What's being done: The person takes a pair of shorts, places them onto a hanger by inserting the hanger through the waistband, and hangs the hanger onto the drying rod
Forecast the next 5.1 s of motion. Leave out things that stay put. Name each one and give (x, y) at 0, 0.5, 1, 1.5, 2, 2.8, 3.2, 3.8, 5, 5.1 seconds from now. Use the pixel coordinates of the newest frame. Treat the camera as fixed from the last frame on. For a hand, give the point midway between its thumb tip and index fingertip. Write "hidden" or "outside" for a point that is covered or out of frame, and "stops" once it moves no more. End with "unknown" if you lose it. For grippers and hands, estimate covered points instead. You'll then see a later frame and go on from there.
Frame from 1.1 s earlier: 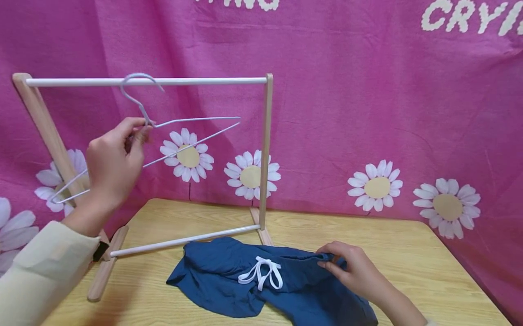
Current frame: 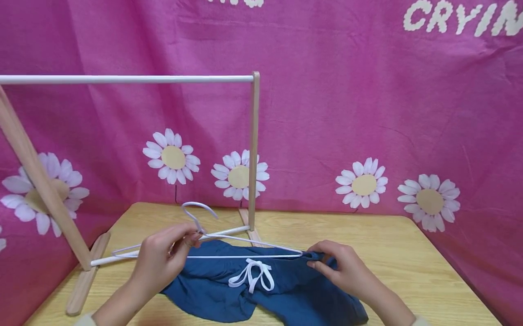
white wire hanger: (202, 236) (205, 239) (201, 240) (206, 242) (219, 243) (253, 247) (261, 247) (263, 247) (266, 242) (267, 241)
left hand: (206, 233) (210, 236) (208, 235) (208, 239) (223, 238) (253, 239) (263, 240) (265, 240) (269, 236) (269, 233)
right hand: (308, 256) (308, 256) (310, 258) (309, 258) (306, 256) (291, 252) (286, 250) (285, 250) (284, 246) (285, 244)

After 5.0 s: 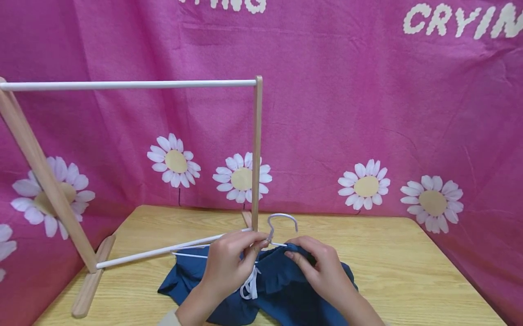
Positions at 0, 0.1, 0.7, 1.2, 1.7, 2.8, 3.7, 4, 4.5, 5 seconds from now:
white wire hanger: (270, 244) (270, 242) (284, 232) (281, 233) (277, 234) (302, 214) (290, 230) (284, 231) (283, 234) (277, 227)
dark blue shorts with white drawstring: (266, 288) (267, 287) (266, 285) (265, 285) (262, 286) (257, 269) (254, 279) (257, 283) (262, 288) (261, 287)
left hand: (272, 237) (272, 235) (195, 202) (221, 241) (228, 240) (197, 204) (211, 211) (225, 219) (234, 229) (228, 225)
right hand: (287, 247) (288, 245) (301, 239) (297, 239) (293, 239) (313, 226) (305, 238) (302, 238) (302, 239) (307, 240)

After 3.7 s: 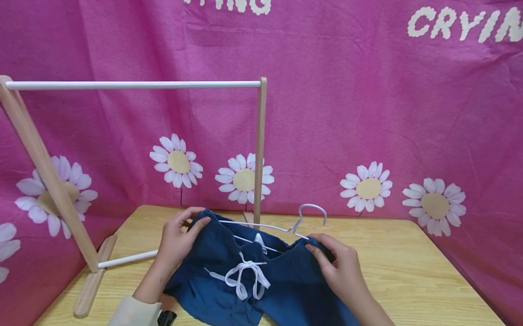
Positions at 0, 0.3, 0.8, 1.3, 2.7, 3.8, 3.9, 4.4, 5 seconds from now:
white wire hanger: (293, 232) (287, 232) (286, 235) (280, 228) (259, 212) (254, 212) (254, 213) (254, 212) (277, 210)
dark blue shorts with white drawstring: (257, 281) (260, 285) (265, 289) (264, 288) (267, 282) (272, 276) stops
left hand: (214, 211) (228, 220) (236, 230) (231, 226) (222, 219) (213, 224) (212, 225) (212, 223) (207, 215)
right hand: (308, 239) (305, 239) (305, 241) (310, 241) (331, 234) (345, 234) stops

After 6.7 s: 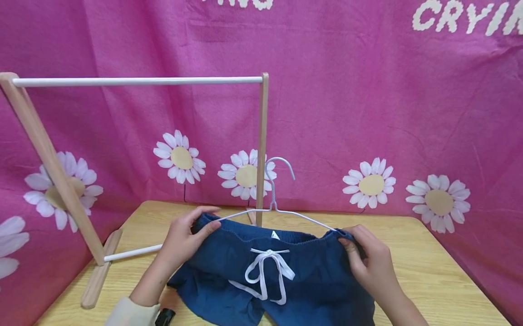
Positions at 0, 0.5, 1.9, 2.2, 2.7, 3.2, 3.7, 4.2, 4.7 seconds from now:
white wire hanger: (274, 210) (279, 205) (269, 193) (260, 182) (240, 154) (217, 139) (185, 130) (166, 117) (161, 112)
dark blue shorts with white drawstring: (270, 278) (273, 275) (257, 267) (247, 257) (232, 234) (211, 221) (186, 219) (170, 208) (167, 203)
left hand: (224, 213) (225, 220) (203, 209) (193, 202) (173, 179) (147, 167) (114, 164) (89, 154) (89, 150)
right hand: (341, 234) (346, 231) (347, 231) (342, 238) (335, 245) (332, 249) (326, 250) (323, 251) (320, 254)

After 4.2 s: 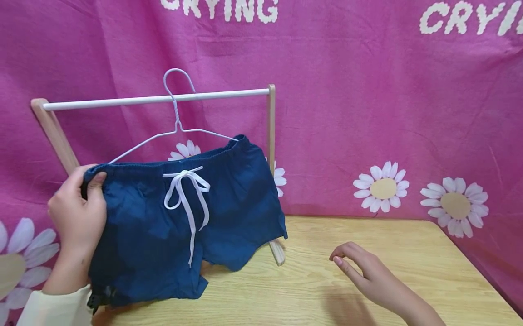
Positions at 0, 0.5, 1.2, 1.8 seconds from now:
white wire hanger: (179, 130) (174, 126) (186, 139) (190, 141)
left hand: (111, 168) (111, 164) (127, 172) (138, 180)
right hand: (333, 257) (330, 260) (328, 265) (325, 271)

